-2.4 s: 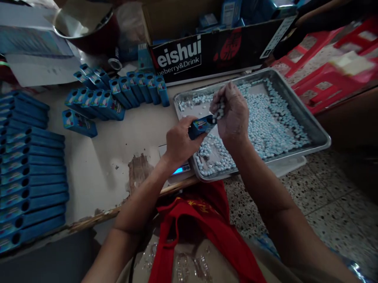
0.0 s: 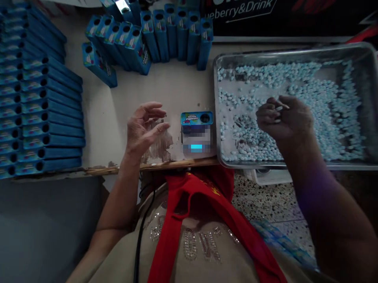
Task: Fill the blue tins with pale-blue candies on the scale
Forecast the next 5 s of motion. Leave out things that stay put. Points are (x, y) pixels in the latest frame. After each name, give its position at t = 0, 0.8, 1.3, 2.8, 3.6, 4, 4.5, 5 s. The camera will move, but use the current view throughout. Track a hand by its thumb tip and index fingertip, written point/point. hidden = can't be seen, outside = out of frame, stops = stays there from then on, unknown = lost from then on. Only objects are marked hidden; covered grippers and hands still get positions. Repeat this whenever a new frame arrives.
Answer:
blue candy tin: (197, 122) (197, 122) (239, 102) (198, 124) (198, 124) (206, 115) (219, 97) (198, 120)
handful of pale-blue candies: (276, 112) (260, 116) (282, 82) hidden hidden hidden hidden hidden
left hand: (172, 127)/(161, 107) (197, 136)/(187, 114) (242, 111)/(240, 93) (167, 127)/(157, 113) (181, 136)/(172, 117) (201, 123)/(207, 109) (214, 103)/(212, 93) (198, 128)/(187, 113)
right hand: (268, 100)/(276, 105) (252, 101)/(260, 112) (302, 30)/(258, 50) (258, 128)/(260, 125) (246, 131)/(246, 130) (236, 117)/(234, 118) (236, 91)/(232, 108) (225, 111)/(226, 111)

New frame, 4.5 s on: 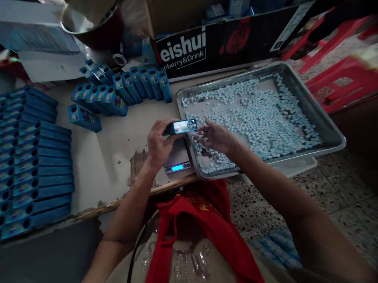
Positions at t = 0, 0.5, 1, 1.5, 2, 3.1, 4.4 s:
blue candy tin: (180, 127) (170, 148) (171, 149) (171, 149) (171, 149) (51, 125) hidden
blue candy tin: (84, 119) (84, 119) (84, 119) (84, 119) (84, 119) (91, 127) (172, 148)
left hand: (180, 131)/(177, 124) (174, 153)/(164, 143) (140, 159)/(128, 149) (139, 161)/(127, 152) (148, 159)/(137, 148) (55, 125)/(53, 118) (78, 139)/(76, 115)
right hand: (197, 117)/(198, 130) (194, 133)/(196, 133) (197, 136)/(197, 132) (204, 135)/(202, 136) (204, 143)/(199, 142) (86, 117)/(80, 117) (218, 138)/(219, 130)

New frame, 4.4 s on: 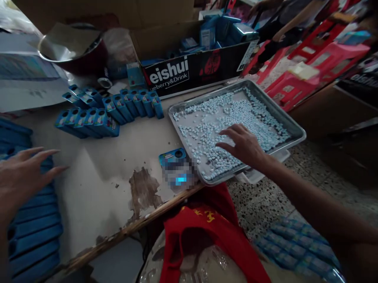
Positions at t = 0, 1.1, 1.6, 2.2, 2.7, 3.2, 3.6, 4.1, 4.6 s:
blue candy tin: (108, 124) (108, 124) (132, 135) (148, 138) stops
blue candy tin: (97, 124) (97, 124) (119, 140) (132, 142) stops
bunch of blue tins: (84, 110) (85, 119) (110, 128) (113, 127) stops
handful of pale-blue candies: hidden hidden hidden hidden hidden hidden (228, 137) (217, 142) (205, 148)
left hand: (72, 167)/(71, 142) (49, 84)/(83, 93) unknown
right hand: (216, 145)/(215, 138) (129, 126)/(105, 110) (138, 128)/(121, 120) (192, 119)/(184, 105) (215, 161)/(209, 155) unknown

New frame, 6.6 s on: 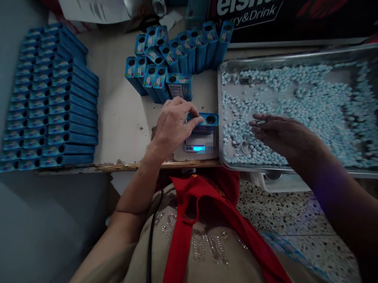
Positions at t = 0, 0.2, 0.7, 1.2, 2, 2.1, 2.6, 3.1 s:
left hand: (196, 119)/(196, 118) (202, 119)/(205, 117) (172, 116)/(169, 113) (161, 112)/(157, 113) (180, 123)/(173, 120) (181, 127)/(175, 122) (183, 127)/(176, 121) (198, 133)/(190, 109)
right hand: (252, 126)/(253, 119) (246, 121)/(247, 122) (202, 124)/(207, 121) unknown

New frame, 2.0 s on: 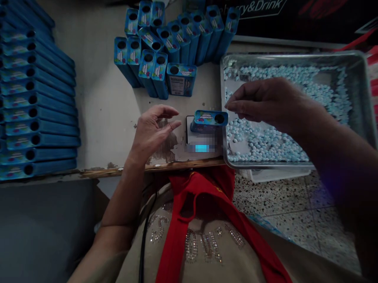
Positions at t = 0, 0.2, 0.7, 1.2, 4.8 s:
left hand: (185, 120)/(176, 117) (185, 125)/(177, 119) (188, 125)/(179, 118) (202, 132)/(193, 105) unknown
right hand: (221, 109)/(228, 111) (216, 112)/(223, 115) (213, 107)/(224, 110) (243, 111)/(243, 112) (246, 106)/(238, 113)

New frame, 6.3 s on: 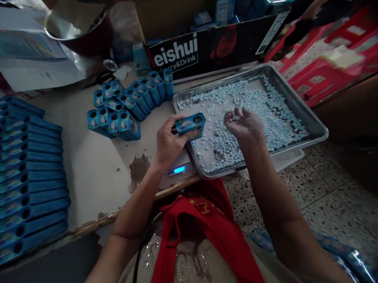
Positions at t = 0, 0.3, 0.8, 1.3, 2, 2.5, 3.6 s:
blue candy tin: (190, 126) (164, 147) (169, 153) (169, 153) (169, 153) (169, 153) (176, 152)
handful of pale-blue candies: (212, 113) (208, 119) (201, 128) (196, 129) (187, 130) hidden hidden
left hand: (193, 133)/(186, 120) (171, 151)/(161, 141) (162, 161)/(145, 141) (137, 153)/(128, 147) (151, 165)/(142, 153) (158, 165)/(151, 152) (181, 159)/(174, 143)

